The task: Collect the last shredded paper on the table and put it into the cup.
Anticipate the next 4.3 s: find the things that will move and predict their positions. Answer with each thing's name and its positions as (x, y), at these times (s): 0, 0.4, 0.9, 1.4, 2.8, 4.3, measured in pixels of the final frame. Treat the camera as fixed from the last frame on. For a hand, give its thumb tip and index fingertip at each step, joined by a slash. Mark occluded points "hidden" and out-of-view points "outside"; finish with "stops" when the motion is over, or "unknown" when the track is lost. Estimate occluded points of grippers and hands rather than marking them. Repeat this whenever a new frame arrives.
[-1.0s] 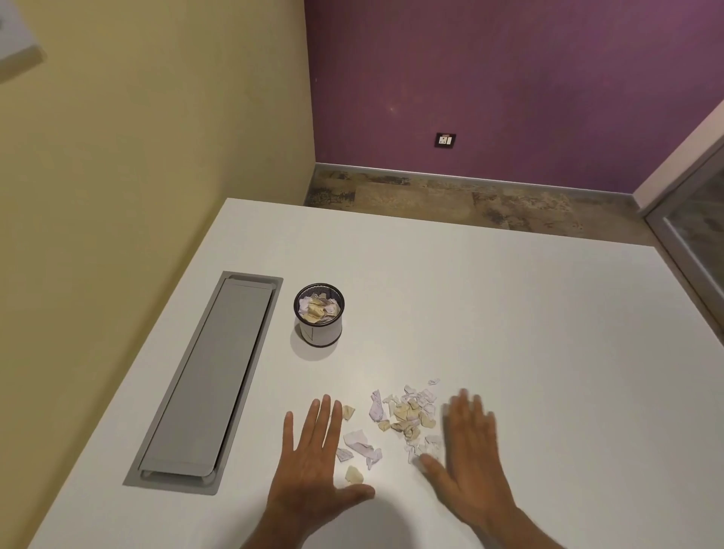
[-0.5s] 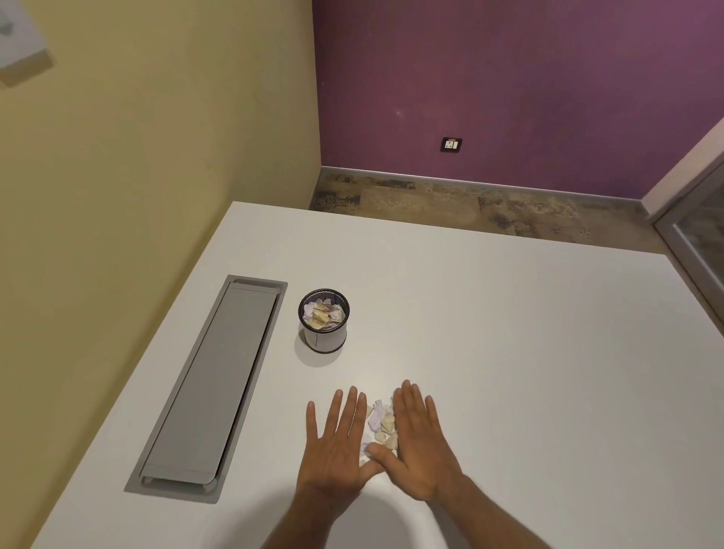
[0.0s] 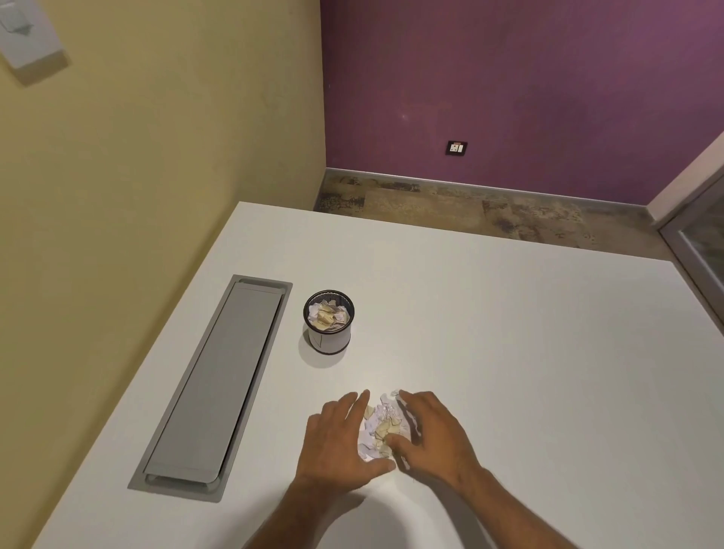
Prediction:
shredded paper scraps: (382, 428) (381, 423) (387, 409) (330, 312) (338, 314) (406, 452)
left hand: (393, 461)/(363, 391) (387, 435)/(377, 416) (365, 433)/(374, 424) (345, 377)/(342, 367) (326, 317)/(332, 308) (409, 481)/(395, 435)
right hand: (389, 436)/(401, 389) (387, 420)/(380, 417) (391, 386)/(387, 381) (333, 304)/(326, 298) (393, 337)/(386, 330) (411, 476)/(407, 435)

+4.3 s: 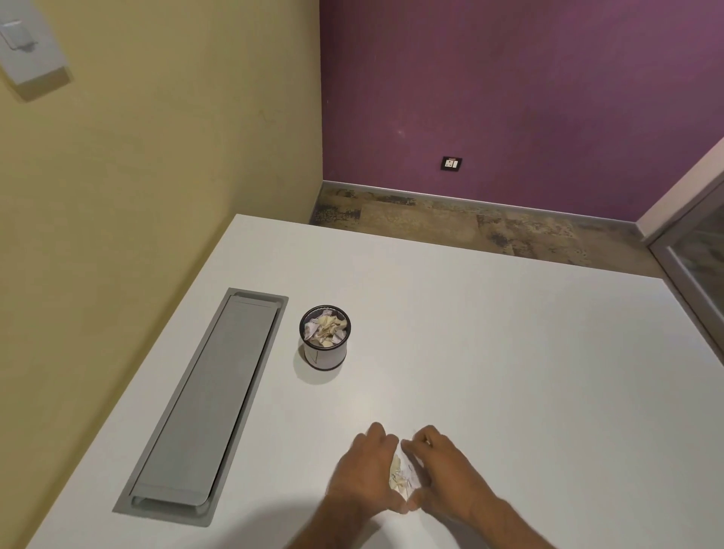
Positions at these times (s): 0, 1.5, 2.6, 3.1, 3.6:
shredded paper scraps: (403, 473) (323, 320) (322, 327) (309, 332) (320, 330)
left hand: (405, 504)/(391, 454) (317, 319)/(321, 317) (318, 334)/(316, 307) (299, 324)/(298, 320) (288, 335)/(284, 315)
right hand: (407, 498)/(403, 455) (413, 423)/(410, 431) (334, 319)/(331, 321) (328, 332)/(331, 337) (342, 320)/(326, 310)

